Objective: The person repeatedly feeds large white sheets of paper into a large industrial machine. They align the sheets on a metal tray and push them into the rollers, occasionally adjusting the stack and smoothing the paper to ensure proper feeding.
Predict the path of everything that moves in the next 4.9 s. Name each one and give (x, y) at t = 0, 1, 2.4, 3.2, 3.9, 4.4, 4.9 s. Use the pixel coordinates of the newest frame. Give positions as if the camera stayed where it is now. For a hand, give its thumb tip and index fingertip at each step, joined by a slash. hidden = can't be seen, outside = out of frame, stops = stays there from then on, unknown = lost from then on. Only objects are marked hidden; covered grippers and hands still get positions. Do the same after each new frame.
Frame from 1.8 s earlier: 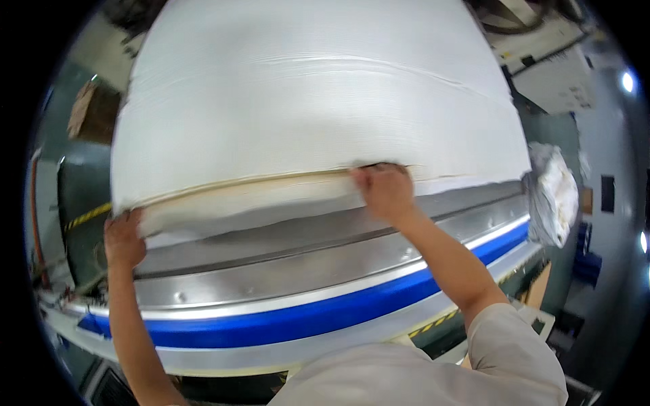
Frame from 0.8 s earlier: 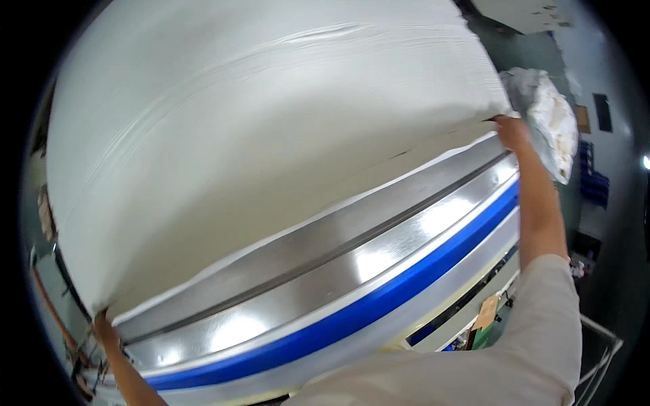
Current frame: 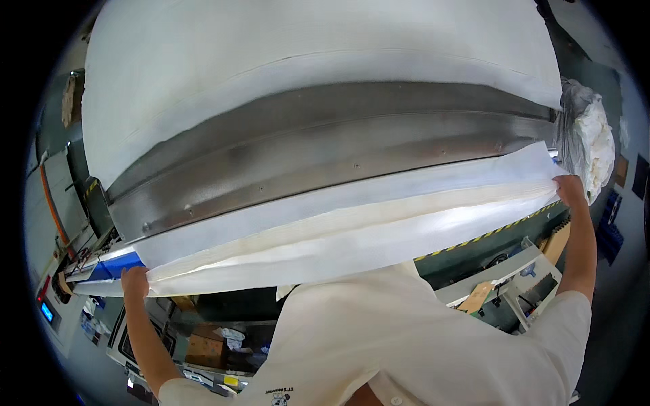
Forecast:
bundle of white paper sheets: (350, 225) (354, 218) (141, 270) (141, 270) (141, 270) hidden hidden
bundle of white paper sheets: hidden hidden hidden (157, 131) (198, 122) (359, 81) (378, 81)
left hand: (142, 278)/(146, 272) (135, 249)/(133, 240) (147, 177)/(135, 169) (114, 164)/(103, 159) (120, 187)/(113, 174) (109, 176)/(110, 174) (99, 189)/(100, 187)
right hand: (560, 185)/(556, 180) (536, 204)/(534, 191) (110, 137)/(113, 135) (111, 129)/(114, 125) (189, 110)/(208, 108) (487, 58)/(490, 74) (542, 91)/(539, 87)

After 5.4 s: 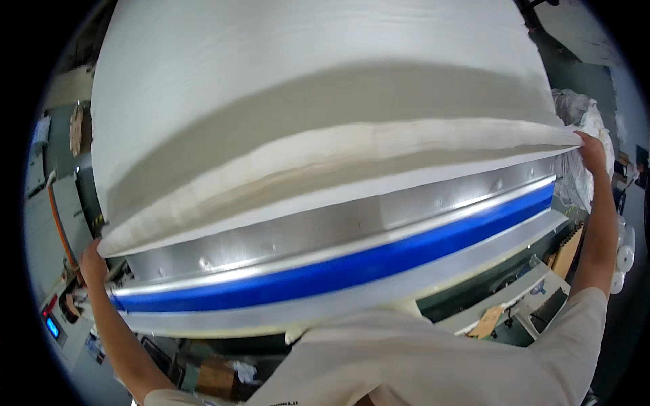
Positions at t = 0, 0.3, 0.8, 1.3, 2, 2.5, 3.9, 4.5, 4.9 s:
bundle of white paper sheets: (340, 162) (349, 240) (340, 279) (359, 268) (376, 264) (297, 291) (217, 311) (224, 306) (206, 315)
left hand: (96, 253)/(97, 241) (134, 296)/(137, 288) (170, 309)/(168, 307) (154, 282)/(150, 273) (178, 257)/(173, 249) (352, 291)/(356, 273) (354, 335)/(363, 322) (325, 301)/(329, 291) (332, 293)/(332, 273)
right hand: (580, 144)/(575, 132) (573, 191)/(568, 182) (551, 215)/(554, 217) (549, 221)/(551, 222) (514, 219)/(513, 206) (454, 269)/(454, 253) (234, 279)/(236, 303) (291, 258)/(287, 286) (337, 246)/(328, 274)

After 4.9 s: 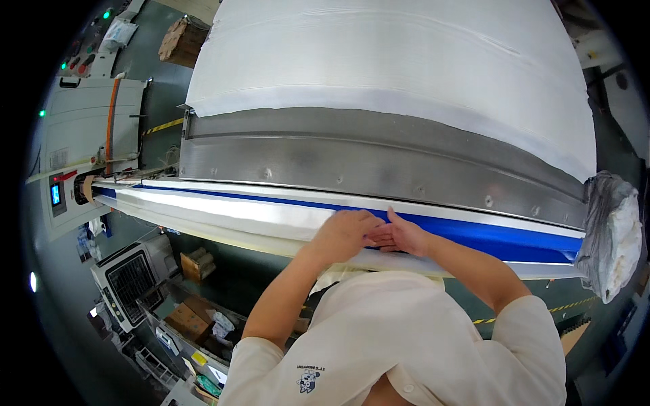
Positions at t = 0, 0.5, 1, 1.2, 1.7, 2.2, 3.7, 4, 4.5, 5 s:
bundle of white paper sheets: (239, 217) (166, 201) (166, 201) (166, 201) (166, 201) hidden hidden hidden hidden hidden
bundle of white paper sheets: hidden hidden hidden hidden hidden (310, 106) (396, 128) (431, 148) (424, 156) (410, 157)
left hand: (371, 242)/(378, 224) (332, 190)/(334, 179) (248, 134)/(238, 124) (247, 135)/(238, 125) (215, 116)/(203, 105) (210, 111)/(203, 97) (199, 120)/(207, 109) (190, 115)/(193, 114) (176, 124)/(178, 121) (152, 142)/(160, 132)
right hand: (388, 208)/(367, 235) (372, 194)/(368, 201) (237, 96)/(243, 93) (218, 86)/(223, 85) (222, 80)/(226, 80) (221, 79)/(226, 78) (504, 118)/(509, 140) (544, 140)/(546, 152) (581, 182)/(581, 182) (609, 213)/(606, 201)

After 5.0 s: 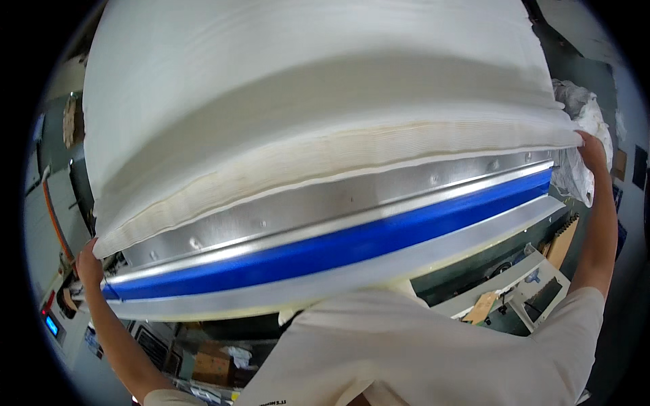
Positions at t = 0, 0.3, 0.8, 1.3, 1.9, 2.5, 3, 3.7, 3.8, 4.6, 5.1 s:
bundle of white paper sheets: (335, 152) (350, 239) (345, 256) (346, 249) (102, 298) (102, 298) (102, 298) (102, 298) (102, 298) hidden hidden
bundle of white paper sheets: hidden hidden hidden hidden hidden hidden hidden (206, 137) (206, 138) (280, 128) (364, 124)
left hand: (92, 254)/(94, 240) (139, 294)/(143, 285) (157, 293)/(156, 293) (147, 271)/(143, 262) (152, 205)/(141, 199) (154, 207)/(142, 200) (127, 203)/(113, 199) (121, 198)/(110, 190) (122, 198)/(111, 191) (122, 212)/(119, 191) (112, 199)/(113, 197)
right hand: (580, 146)/(574, 133) (562, 189)/(556, 180) (548, 205)/(549, 206) (519, 222)/(515, 204) (411, 178)/(415, 176) (114, 175)/(118, 166) (115, 163)/(118, 157) (115, 161)/(118, 155) (115, 161)/(118, 156) (351, 88)/(368, 96) (524, 100)/(527, 102)

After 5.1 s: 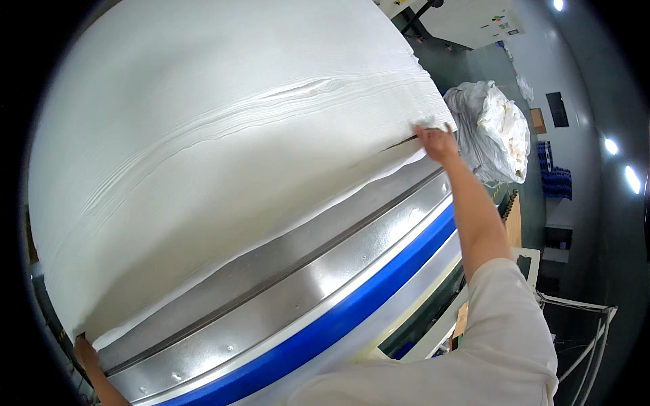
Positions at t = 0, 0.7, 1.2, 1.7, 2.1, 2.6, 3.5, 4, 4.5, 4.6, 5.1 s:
bundle of white paper sheets: (284, 218) (260, 242) (307, 333) (292, 362) (315, 335) hidden hidden hidden hidden hidden hidden
right hand: (425, 137)/(428, 136) (477, 135)/(468, 128) (489, 199)/(484, 196) (480, 214)/(482, 213) (464, 234)/(460, 223) (422, 229)/(422, 226) (79, 310)/(80, 304) stops

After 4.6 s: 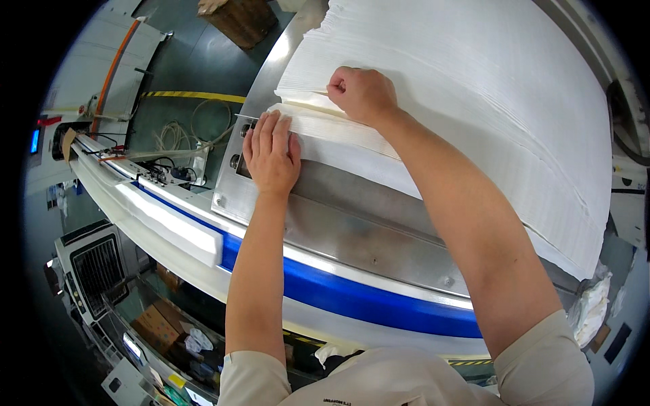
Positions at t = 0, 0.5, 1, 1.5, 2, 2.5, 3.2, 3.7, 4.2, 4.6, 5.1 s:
bundle of white paper sheets: (391, 164) (393, 158) (399, 177) (464, 207) (475, 232) (477, 227) (416, 317) (386, 311) (420, 311) (387, 302) (387, 302)
left hand: (292, 136)/(287, 118) (292, 135)/(288, 118) (272, 148)/(275, 126) (248, 117)/(255, 109) (229, 112)/(228, 111) (222, 114)/(230, 106) (200, 255)/(204, 252) (193, 231)/(189, 229) (231, 221)/(232, 211) (244, 207)/(239, 193) (315, 172)/(305, 154)
right hand: (334, 88)/(337, 87) (336, 95)/(339, 90) (396, 162)/(402, 164) (564, 245)/(557, 254) (579, 274)/(578, 271) (589, 287)/(588, 279) (554, 341)/(553, 338) (546, 341)/(546, 342) (539, 343)/(541, 334) (536, 320)/(537, 319) (486, 227)/(485, 226)

